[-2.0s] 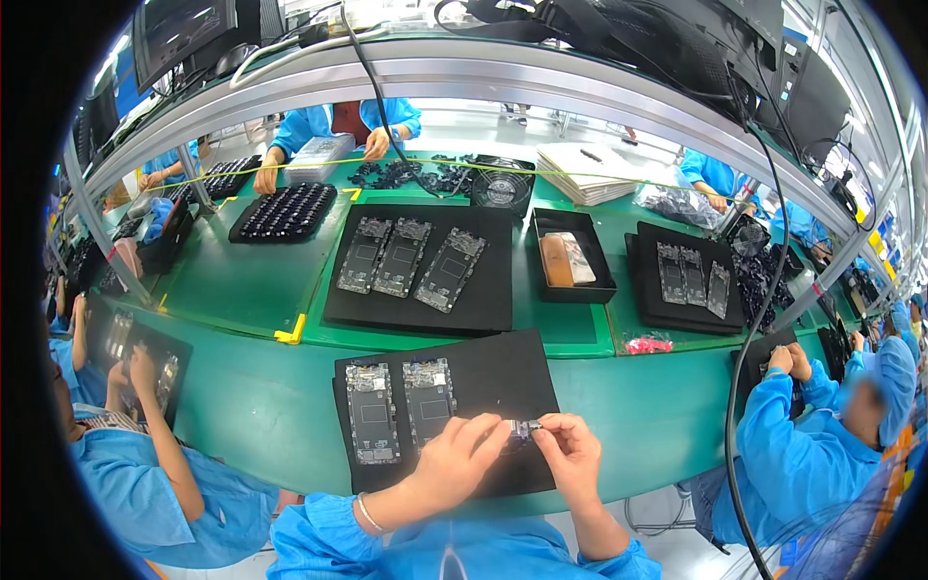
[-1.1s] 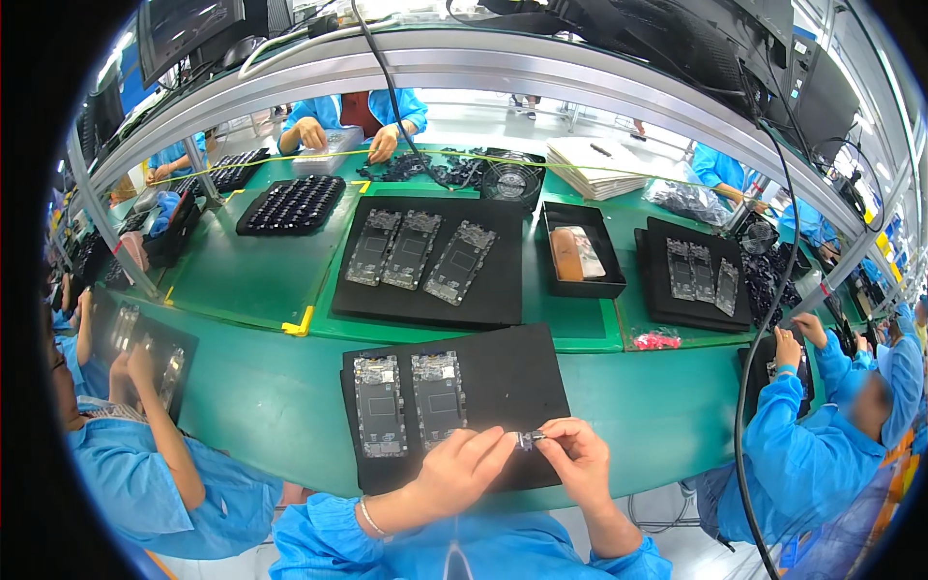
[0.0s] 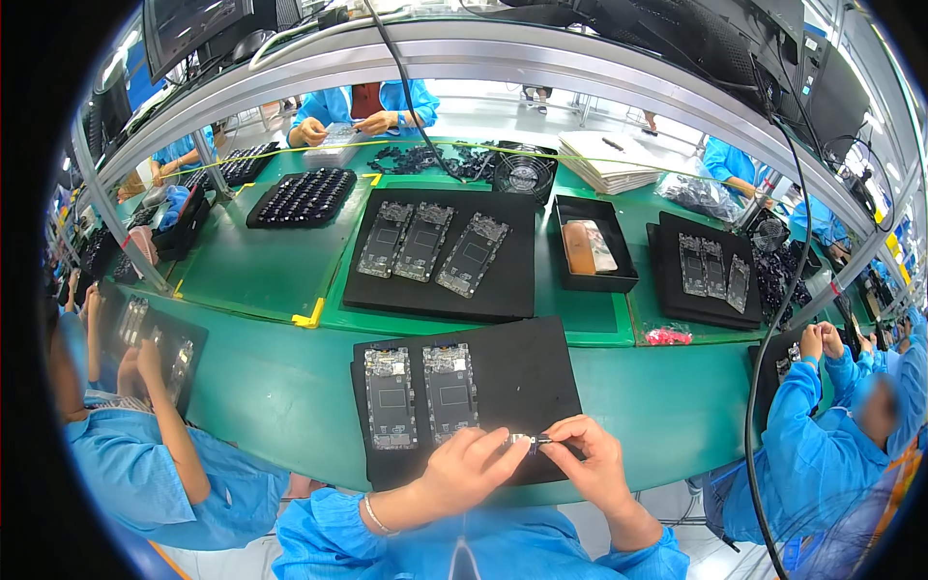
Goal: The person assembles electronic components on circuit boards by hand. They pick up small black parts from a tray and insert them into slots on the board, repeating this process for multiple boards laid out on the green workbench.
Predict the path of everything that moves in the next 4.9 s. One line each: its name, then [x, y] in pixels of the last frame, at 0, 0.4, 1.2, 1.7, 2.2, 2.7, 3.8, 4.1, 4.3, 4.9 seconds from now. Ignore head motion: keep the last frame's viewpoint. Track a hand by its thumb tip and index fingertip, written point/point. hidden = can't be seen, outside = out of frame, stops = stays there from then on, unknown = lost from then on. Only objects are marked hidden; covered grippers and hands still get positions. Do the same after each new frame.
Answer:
phone circuit board: [528, 441] [528, 441] [534, 432] [531, 421] [525, 387] [515, 389] stops
phone circuit board: [451, 391] [451, 391] [451, 391] [451, 391] [451, 391] [455, 408] [446, 418] [448, 403] stops
phone circuit board: [390, 397] [390, 397] [390, 397] [390, 397] [390, 397] [390, 397] [390, 397] [390, 402] [384, 411] [374, 422]
left hand: [502, 456]/[528, 443] [501, 457]/[529, 446] [510, 437]/[524, 421] [513, 411]/[520, 380] [512, 377]/[509, 333] [450, 396]/[455, 354] [440, 407]/[444, 365] [401, 381]/[395, 335] [391, 399]/[391, 358] [381, 410]/[380, 373]
right hand: [547, 447]/[553, 438] [545, 449]/[552, 439] [549, 424]/[544, 418] [561, 384]/[556, 383] [569, 362]/[563, 361] [516, 373]/[513, 376] [487, 368]/[483, 366] [510, 377]/[508, 377] [452, 381]/[449, 380] [404, 387]/[402, 384]

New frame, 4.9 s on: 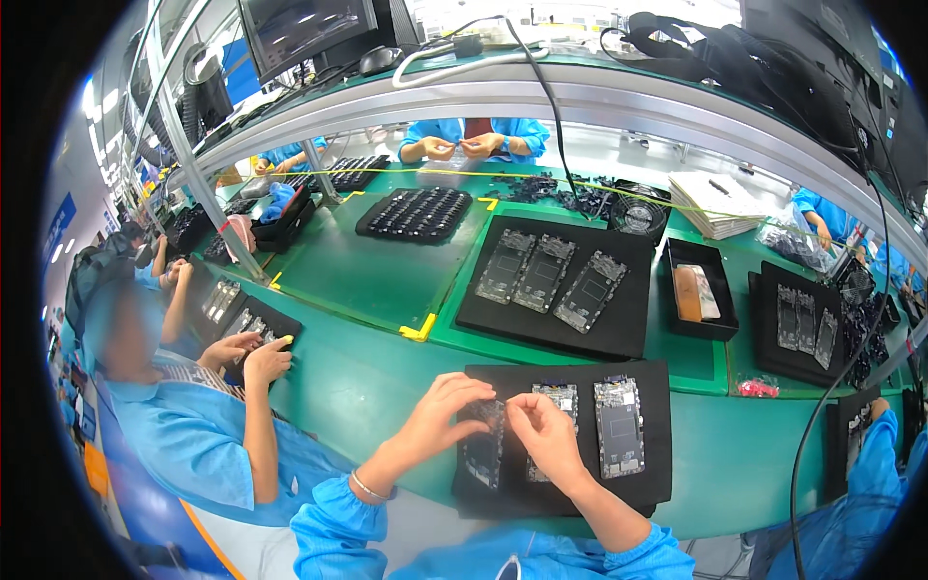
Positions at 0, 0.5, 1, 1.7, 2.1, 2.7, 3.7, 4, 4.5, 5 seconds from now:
phone circuit board: [619, 426] [619, 426] [619, 426] [611, 427] [667, 438] [795, 444] stops
phone circuit board: [552, 428] [552, 428] [552, 428] [541, 435] [609, 445] [767, 450] stops
phone circuit board: [483, 441] [486, 444] [496, 439] [492, 430] [553, 444] [743, 454] stops
black foam tray: [563, 438] [563, 438] [563, 438] [557, 438] [605, 452] [759, 460] stops
phone circuit board: hidden hidden hidden hidden [492, 423] [492, 423] [518, 456] [517, 457] [517, 462] [520, 465]
left hand: [484, 429]/[491, 395] [485, 429]/[493, 395] [496, 423]/[500, 391] [448, 451]/[445, 425] [512, 460]/[505, 436] [558, 422]/[562, 382] [497, 472]/[505, 440] [498, 472]/[502, 446] [494, 476]/[506, 449] [499, 475]/[508, 457]
right hand: [512, 410]/[509, 407] [514, 411]/[511, 405] [547, 401]/[543, 402] [717, 423]/[722, 408] [702, 455]/[703, 445] [760, 448]/[761, 437] [531, 456]/[534, 446] [525, 459]/[534, 449] [524, 466]/[535, 454] [527, 470]/[537, 460]

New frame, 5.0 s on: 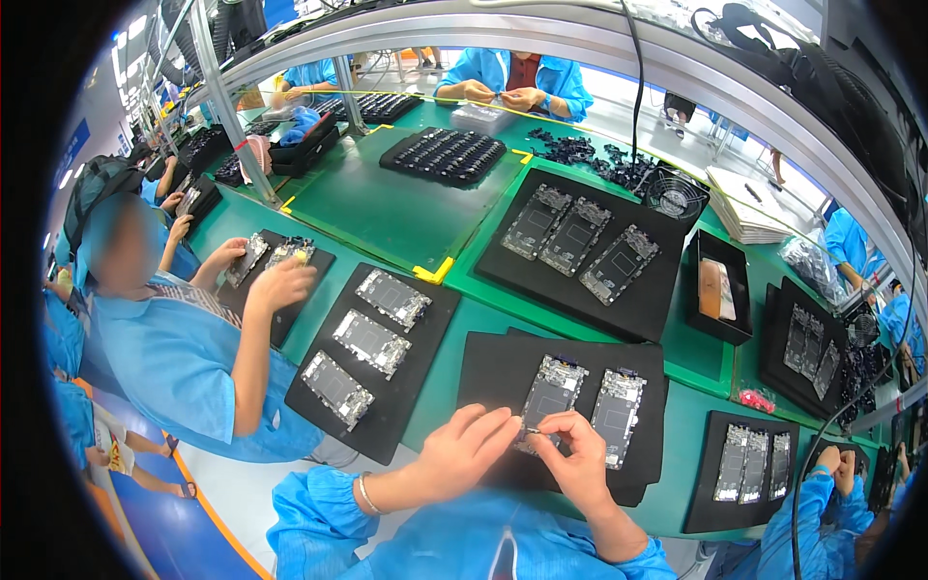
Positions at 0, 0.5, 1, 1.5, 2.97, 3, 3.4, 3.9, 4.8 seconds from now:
phone circuit board: [525, 434] [521, 398] [510, 400] stops
phone circuit board: [552, 400] [552, 400] [551, 409] [577, 425] [558, 396] stops
phone circuit board: [616, 416] [616, 416] [616, 416] [616, 416] [604, 419] [605, 420] [634, 431] [638, 440] [623, 448]
left hand: [499, 439]/[514, 423] [510, 405]/[517, 371] [561, 393]/[572, 358] [560, 431]/[574, 407] [613, 399]/[625, 363] [614, 402]/[628, 369] [617, 437]/[641, 416] [612, 453]/[641, 436] [598, 451]/[624, 437]
right hand: [529, 439]/[541, 430] [536, 399]/[547, 384] [599, 393]/[602, 382] [591, 425]/[599, 413] [650, 398]/[650, 390] [649, 397]/[649, 389] [651, 427]/[655, 417] [640, 447]/[653, 440] [640, 443]/[642, 432]

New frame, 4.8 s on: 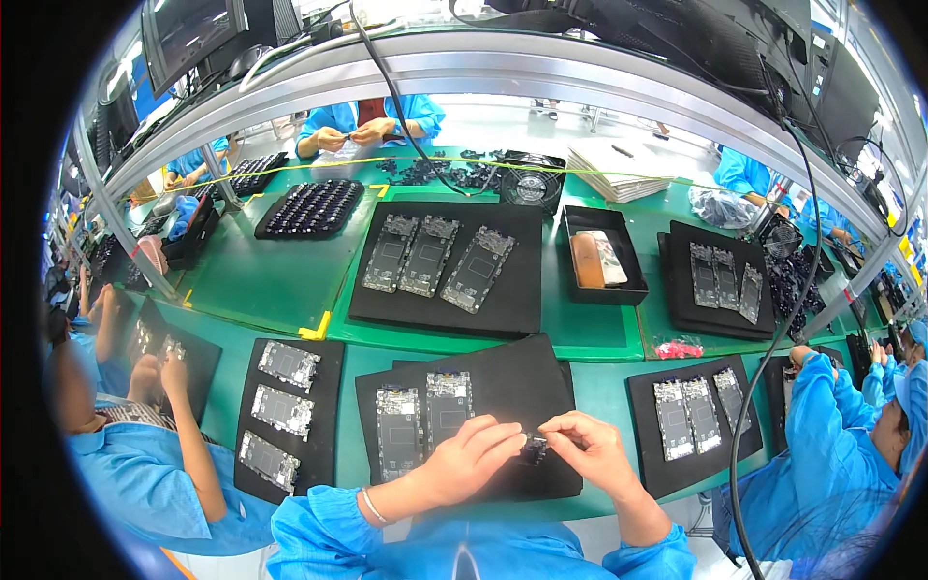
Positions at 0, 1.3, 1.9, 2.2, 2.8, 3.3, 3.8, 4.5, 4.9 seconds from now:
phone circuit board: [399, 432] [399, 432] [399, 432] [399, 432] [401, 438] [389, 452] [392, 453] [418, 443] [657, 428]
phone circuit board: [450, 410] [444, 442] [444, 446] [444, 446] [452, 425] [452, 425] [452, 425] [482, 434] [693, 422]
phone circuit board: [534, 447] [526, 413] [526, 413] [526, 413] [526, 413] [526, 413] [526, 413] [560, 424] [733, 415]
black foam tray: [468, 422] [468, 422] [468, 422] [468, 422] [468, 422] [468, 422] [468, 422] [494, 439] [685, 428]
left hand: [508, 456]/[520, 438] [438, 431]/[443, 391] [437, 435]/[443, 396] [438, 436]/[446, 398] [411, 423]/[408, 382] [390, 435]/[388, 400] [390, 436]/[388, 403] [374, 445]/[370, 419] [635, 428]/[622, 403]
right hand: [549, 437]/[546, 426] [466, 400]/[465, 398] [465, 412]/[466, 407] [467, 412]/[465, 408] [488, 399]/[486, 402] [409, 408]/[410, 408] [411, 403]/[409, 404] [596, 433]/[596, 430] [750, 419]/[750, 421]

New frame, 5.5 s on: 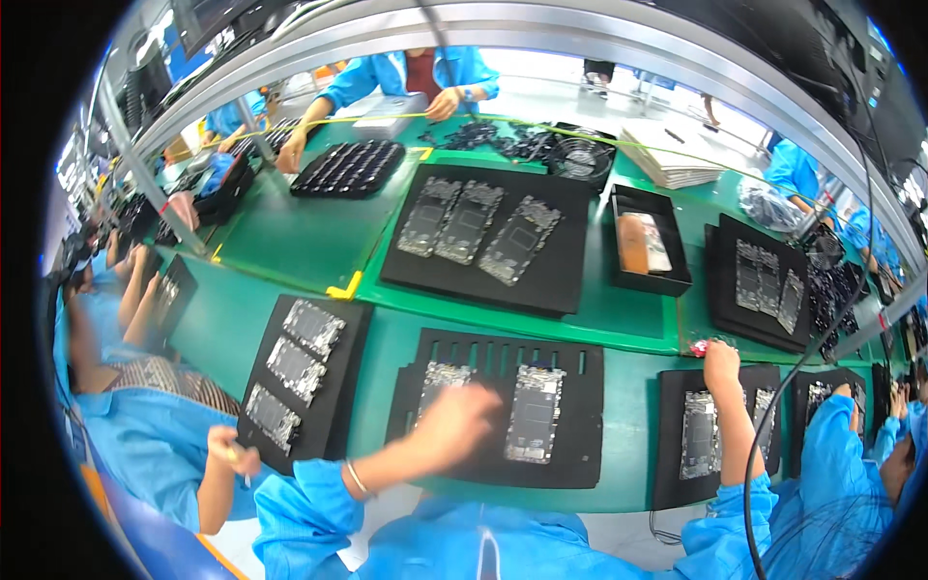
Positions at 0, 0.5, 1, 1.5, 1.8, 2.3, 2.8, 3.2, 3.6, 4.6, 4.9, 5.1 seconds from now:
phone circuit board: [441, 402] [458, 409] [485, 414] [488, 417] [460, 413] stops
phone circuit board: [534, 413] [534, 413] [534, 413] [534, 413] [534, 413] [539, 413] [555, 432] [554, 434] [551, 436] [548, 447] [536, 451] [537, 449]
left hand: [481, 431]/[494, 402] [461, 401]/[460, 364] [469, 425]/[473, 397] [471, 434]/[475, 410] [477, 393]/[473, 353] [539, 401]/[546, 366] [525, 443]/[543, 415] [528, 447]/[544, 424] [513, 452]/[546, 432] [510, 457]/[543, 446] [503, 456]/[527, 447] [505, 453]/[528, 445]
right hand: [710, 356]/[709, 350] [510, 393]/[510, 377] [499, 414]/[504, 403] [499, 420]/[504, 412] [538, 383]/[542, 371] [583, 386]/[578, 377] [567, 435]/[576, 425] [565, 438]/[574, 431] [555, 441]/[567, 437] [555, 454]/[566, 447] [553, 457]/[557, 445] [554, 449]/[554, 440]

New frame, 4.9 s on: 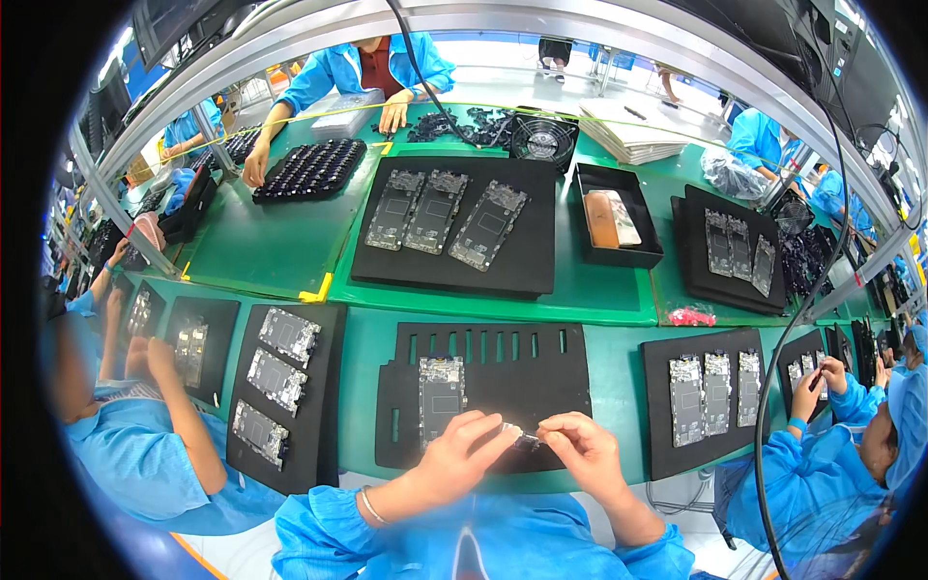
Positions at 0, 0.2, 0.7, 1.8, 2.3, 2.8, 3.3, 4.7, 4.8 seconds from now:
phone circuit board: [442, 403] [442, 403] [442, 403] [434, 427] [455, 407] [422, 404] stops
phone circuit board: [525, 436] [526, 435] [533, 404] stops
left hand: [492, 446]/[515, 434] [494, 442]/[516, 432] [509, 386]/[510, 339] [433, 414]/[437, 381] [464, 386]/[477, 357] [414, 382]/[420, 348] [407, 381]/[414, 342] stops
right hand: [543, 441]/[545, 428] [543, 433]/[542, 424] [583, 356]/[580, 356] [457, 384]/[453, 385] [674, 305]/[678, 306] [660, 313]/[664, 314] [453, 376]/[453, 366] [420, 358]/[424, 350] [421, 358]/[425, 350]

